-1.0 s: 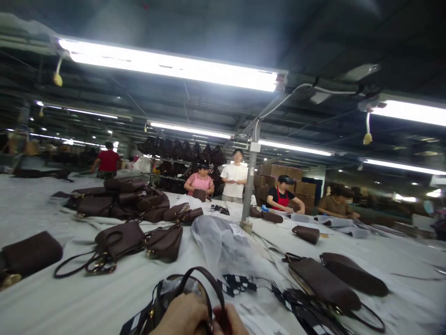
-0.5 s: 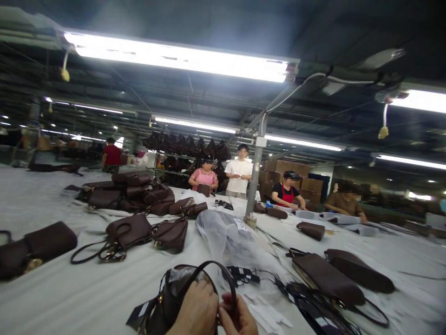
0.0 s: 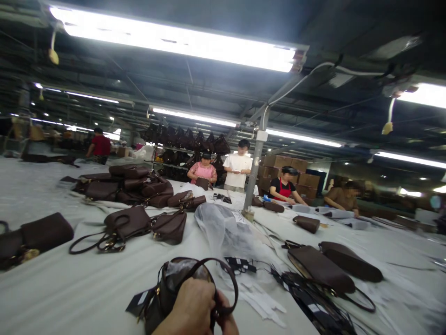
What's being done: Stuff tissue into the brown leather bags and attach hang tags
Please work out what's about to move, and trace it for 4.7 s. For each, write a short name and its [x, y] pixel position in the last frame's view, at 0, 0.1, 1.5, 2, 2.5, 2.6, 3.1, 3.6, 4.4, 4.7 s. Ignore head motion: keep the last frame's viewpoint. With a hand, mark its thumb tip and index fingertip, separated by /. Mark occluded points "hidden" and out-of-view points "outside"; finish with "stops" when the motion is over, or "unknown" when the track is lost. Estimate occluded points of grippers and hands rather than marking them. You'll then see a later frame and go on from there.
brown leather handbag with gold charm: [174, 298] [178, 300] [221, 316] [215, 314] [211, 309] [210, 306] [225, 314] [234, 315] [242, 303] [249, 332]
left hand: [209, 299]/[212, 306] [211, 296]/[213, 304] [227, 286]/[225, 293] [208, 275]/[216, 282] [192, 275]/[203, 272] [192, 274]/[201, 271] [215, 299]/[219, 262] [232, 328]/[237, 302] [216, 278]/[228, 280] [243, 293]/[252, 288]
right hand: [204, 312]/[212, 287] [204, 310]/[211, 288] [241, 307]/[235, 290] [224, 300]/[230, 291] [224, 287]/[228, 287] [223, 283]/[223, 277] [247, 280]/[243, 278] [257, 275]/[261, 282] [258, 275]/[259, 270] [255, 281]/[257, 279]

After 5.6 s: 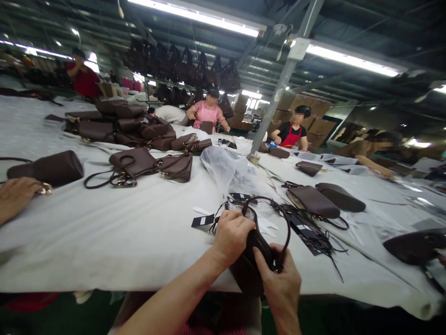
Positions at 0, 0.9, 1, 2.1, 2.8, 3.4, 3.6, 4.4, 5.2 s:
brown leather handbag with gold charm: [249, 256] [237, 243] [246, 242] [232, 245] [227, 245] [232, 246] [235, 246] [227, 247] [240, 247]
left hand: [252, 225]/[255, 229] [215, 197]/[219, 200] [220, 202]/[222, 206] [224, 226]/[225, 218] [220, 226]/[218, 226] [228, 219]/[229, 223] [223, 224]/[222, 226] [220, 224]/[222, 226] [239, 246]/[235, 234]
right hand: [256, 247]/[265, 249] [255, 248]/[262, 248] [269, 250]/[277, 247] [223, 223]/[219, 220] [244, 213]/[244, 220] [245, 230]/[241, 233] [249, 230]/[247, 234] [225, 221]/[216, 223] [225, 225]/[226, 230]

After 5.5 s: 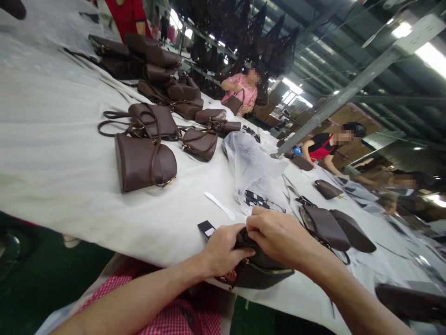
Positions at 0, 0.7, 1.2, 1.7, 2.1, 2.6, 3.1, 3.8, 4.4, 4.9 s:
left hand: [253, 254]/[252, 242] [246, 246]/[261, 235] [249, 241]/[253, 236] [246, 238]/[246, 239] [248, 239]/[249, 241] [253, 241]/[271, 225] [247, 229]/[261, 237] [247, 237]/[246, 238] [260, 241]/[252, 239] [250, 260]/[250, 247]
right hand: [254, 230]/[256, 240] [263, 238]/[255, 236] [257, 232]/[256, 231] [276, 258]/[272, 255] [280, 245]/[268, 239] [274, 245]/[262, 233] [274, 242]/[263, 233] [268, 254]/[249, 234] [264, 253]/[249, 241] [272, 250]/[261, 245]

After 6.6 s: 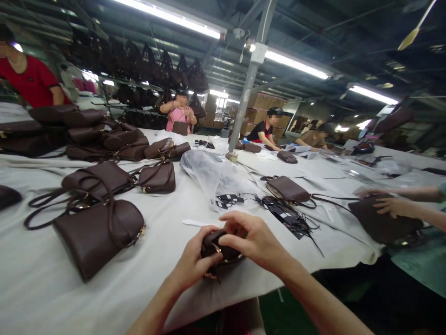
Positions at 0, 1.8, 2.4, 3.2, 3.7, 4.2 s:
brown leather handbag with gold charm: [222, 253] [371, 210] stops
brown leather handbag with long strap: [98, 235] [127, 226] [200, 229] [220, 238] stops
black hang tag with cord: hidden hidden hidden hidden [255, 197] [267, 165]
left hand: [219, 254]/[219, 231] [108, 228]/[100, 221] [181, 256]/[182, 246] [193, 230]/[190, 209] unknown
right hand: [222, 241]/[217, 223] [195, 241]/[190, 232] [216, 225]/[210, 204] [248, 208]/[241, 210] [240, 203]/[241, 200] [276, 175]/[277, 184]

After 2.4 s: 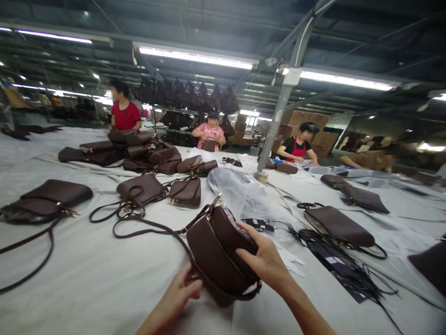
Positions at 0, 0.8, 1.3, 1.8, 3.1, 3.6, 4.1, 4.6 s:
brown leather handbag with long strap: [222, 253] [243, 269] [243, 269] [243, 269] [243, 269] [243, 278] [248, 276] [248, 281]
black hang tag with cord: hidden hidden [289, 227] [303, 191] hidden [232, 276] [244, 283] [238, 285]
left hand: [200, 278]/[202, 267] [214, 252]/[213, 228] unknown
right hand: [239, 253]/[234, 226] [279, 239]/[269, 239] [270, 231]/[271, 227] [316, 205]/[317, 216] unknown

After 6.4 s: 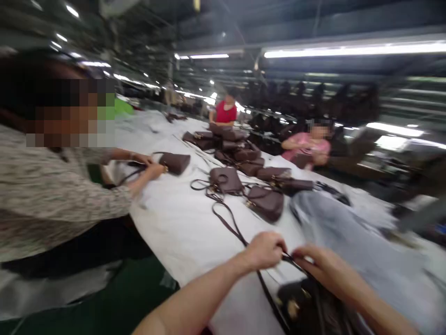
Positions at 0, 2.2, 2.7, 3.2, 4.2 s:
brown leather handbag with long strap: [321, 307] hidden hidden outside outside

